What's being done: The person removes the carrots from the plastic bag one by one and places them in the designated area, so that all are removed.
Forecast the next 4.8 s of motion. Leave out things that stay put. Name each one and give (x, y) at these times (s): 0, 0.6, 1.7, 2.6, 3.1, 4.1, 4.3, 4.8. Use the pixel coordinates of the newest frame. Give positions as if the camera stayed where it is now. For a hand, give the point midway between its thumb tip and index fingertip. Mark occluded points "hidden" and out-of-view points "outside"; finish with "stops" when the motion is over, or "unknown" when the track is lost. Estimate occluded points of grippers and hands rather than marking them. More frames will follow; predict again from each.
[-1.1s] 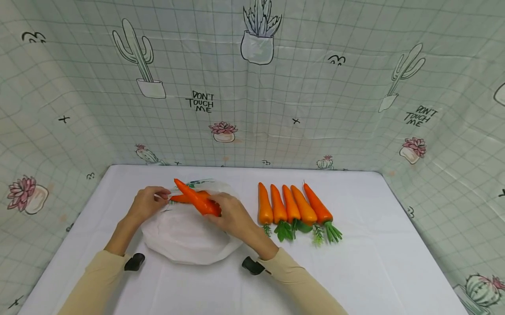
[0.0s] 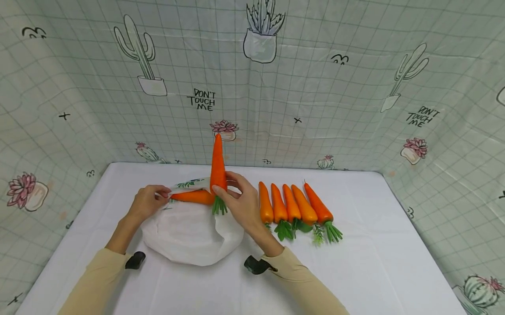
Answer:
red-orange carrot with green stalks: (219, 169) (231, 165) (279, 171) (308, 174) (326, 177) (341, 190) (338, 194) (333, 201)
right hand: (222, 179) (237, 175) (283, 179) (316, 184) (332, 187) (348, 196) (345, 199) (340, 204)

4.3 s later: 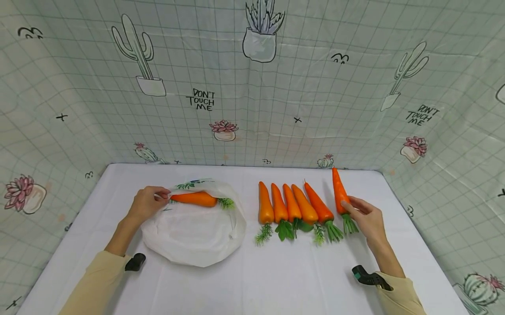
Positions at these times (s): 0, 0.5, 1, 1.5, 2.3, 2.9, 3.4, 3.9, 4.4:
red-orange carrot with green stalks: (340, 194) (335, 201) (332, 205) (332, 206) (337, 206) stops
left hand: (173, 196) (173, 197) (173, 197) (174, 196) (185, 184) (192, 187) stops
right hand: (346, 198) (341, 203) (337, 206) (337, 206) (324, 195) (302, 190) (281, 188) (260, 185) (237, 184)

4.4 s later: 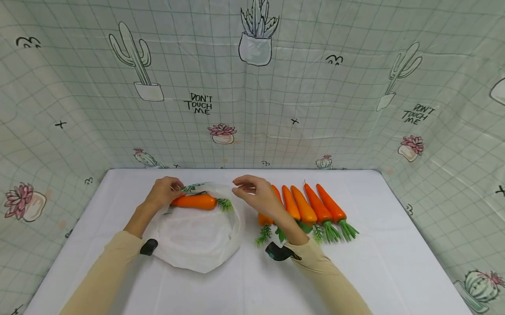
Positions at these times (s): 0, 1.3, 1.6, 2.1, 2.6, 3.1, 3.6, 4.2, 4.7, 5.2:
orange carrot with feathery leaves: (196, 202) (194, 201) (193, 202) (192, 202) (192, 205) (190, 204) (192, 199) (196, 190) (199, 181) (215, 176)
left hand: (188, 191) (181, 189) (179, 192) (175, 195) (174, 196) (168, 192) (161, 201) (150, 213) (149, 217) (148, 217)
right hand: (236, 187) (201, 197) (201, 197) (203, 200) (206, 203) (206, 206) (204, 203) (205, 199) (208, 192) (223, 185)

